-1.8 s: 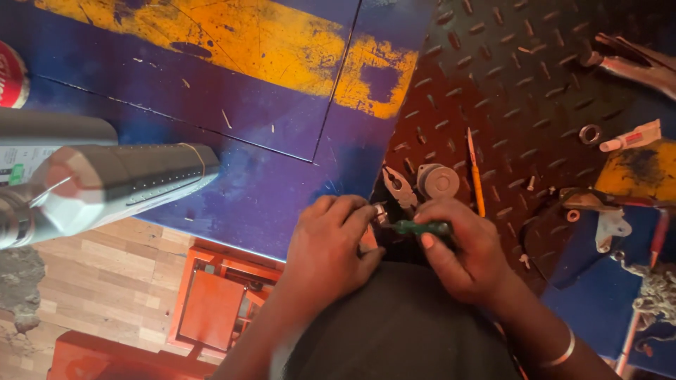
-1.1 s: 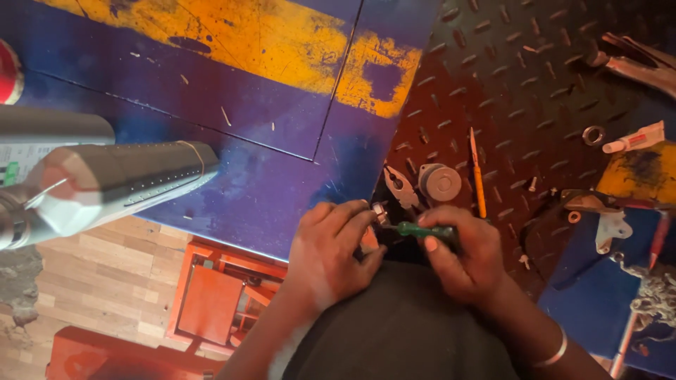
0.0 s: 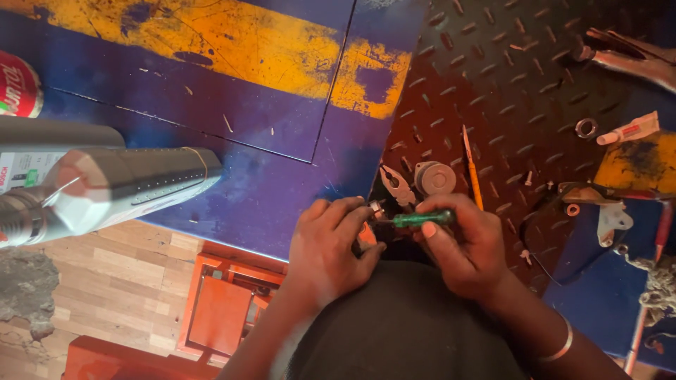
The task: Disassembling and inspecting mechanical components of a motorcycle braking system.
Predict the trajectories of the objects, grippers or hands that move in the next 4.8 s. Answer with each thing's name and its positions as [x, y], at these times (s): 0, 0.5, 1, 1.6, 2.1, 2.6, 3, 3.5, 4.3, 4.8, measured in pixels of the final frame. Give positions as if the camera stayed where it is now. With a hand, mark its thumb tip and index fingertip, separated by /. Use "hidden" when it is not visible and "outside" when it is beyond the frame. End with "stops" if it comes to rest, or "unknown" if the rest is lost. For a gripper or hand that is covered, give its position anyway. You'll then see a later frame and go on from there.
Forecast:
small green-handled screwdriver: [410, 220] [399, 220] [403, 224] [400, 220] [396, 222] [391, 220] [381, 222] [361, 227] hidden hidden
combination pliers: [402, 194] [402, 194] [402, 194] [414, 215] [447, 247] [447, 239] [449, 236] [485, 223] [459, 231] [433, 260]
metal brake module block with motor rotor: [373, 217] [380, 234] [386, 241] [394, 243] hidden hidden hidden [383, 224] [371, 224] [364, 223]
left hand: [377, 246]/[369, 208] [389, 241]/[380, 206] [386, 234]/[396, 210] [383, 233]/[390, 212] [385, 231]/[389, 211] [382, 231]/[384, 214] [380, 229]/[381, 216] [370, 232]/[376, 227] [347, 241]/[352, 234] [335, 245]/[336, 224]
right hand: [431, 223]/[424, 208] [410, 225]/[409, 207] [416, 236]/[418, 203] [421, 259]/[444, 226] [478, 314]/[482, 241] [470, 316]/[477, 238] [481, 321]/[485, 238] [511, 308]/[526, 223] [516, 309]/[507, 224] [477, 318]/[447, 253]

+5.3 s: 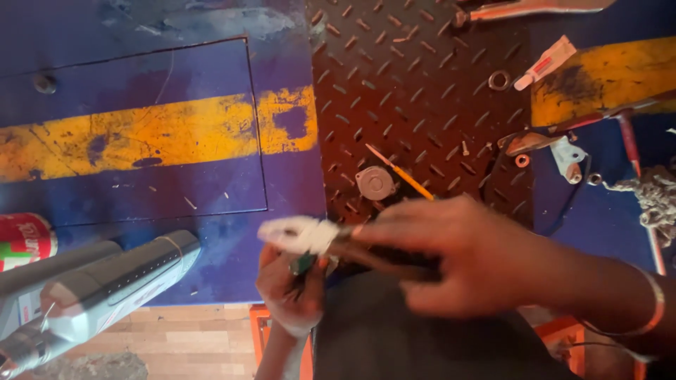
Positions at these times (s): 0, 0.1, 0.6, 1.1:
small green-handled screwdriver: [302, 264] [305, 259] [306, 252] [264, 262]
combination pliers: [349, 245] [399, 197] [462, 154] [466, 161]
long yellow-shafted screwdriver: [420, 190] [420, 190] [426, 188] [441, 199]
metal brake module block with motor rotor: [329, 244] [329, 246] [329, 247] [328, 275]
left hand: [317, 256]/[316, 246] [325, 254]/[320, 246] [336, 262]/[305, 227] [321, 298]/[317, 243]
right hand: [412, 283]/[362, 230] [432, 240]/[406, 182] [450, 217]/[452, 184] [471, 235]/[458, 201]

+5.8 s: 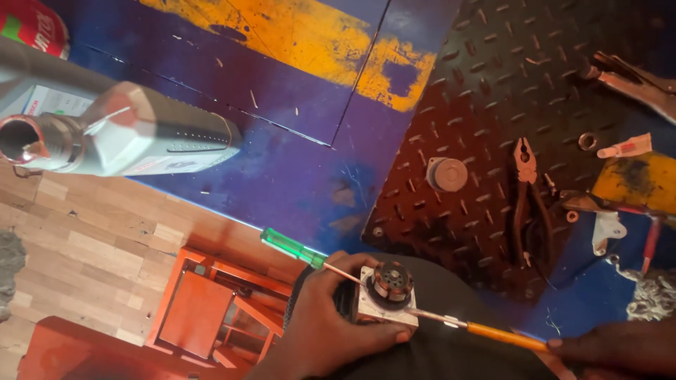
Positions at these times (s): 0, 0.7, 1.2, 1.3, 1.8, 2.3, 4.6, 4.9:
small green-handled screwdriver: [309, 256] [308, 253] [311, 253] [310, 254] [312, 257] [305, 258] [304, 234] [312, 233]
long yellow-shafted screwdriver: [518, 340] [504, 329] [500, 331] [499, 332] [494, 334] [495, 361] hidden [482, 349]
metal brake module block with motor rotor: [387, 297] [381, 290] [382, 292] [383, 292] [385, 292] [375, 307] [373, 284] [373, 298]
left hand: [402, 333]/[378, 269] [397, 332]/[377, 266] [400, 328]/[378, 267] [401, 328]/[377, 269] [404, 329]/[379, 273] [381, 351]/[373, 275] [380, 326]/[374, 247] [370, 337]/[376, 256]
right hand: [581, 334]/[618, 363] [541, 340]/[567, 366] [542, 356]/[517, 335] [540, 353]/[519, 333] [547, 361]/[520, 342] [564, 374]/[527, 354] unknown

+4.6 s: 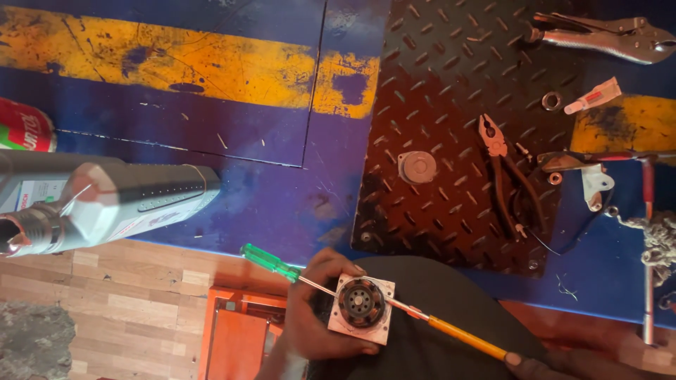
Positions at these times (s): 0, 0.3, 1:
metal brake module block with motor rotor: [361, 308] [361, 323] [402, 349]
left hand: [374, 348]/[357, 272] [365, 362]/[359, 281] [378, 377]/[387, 362]

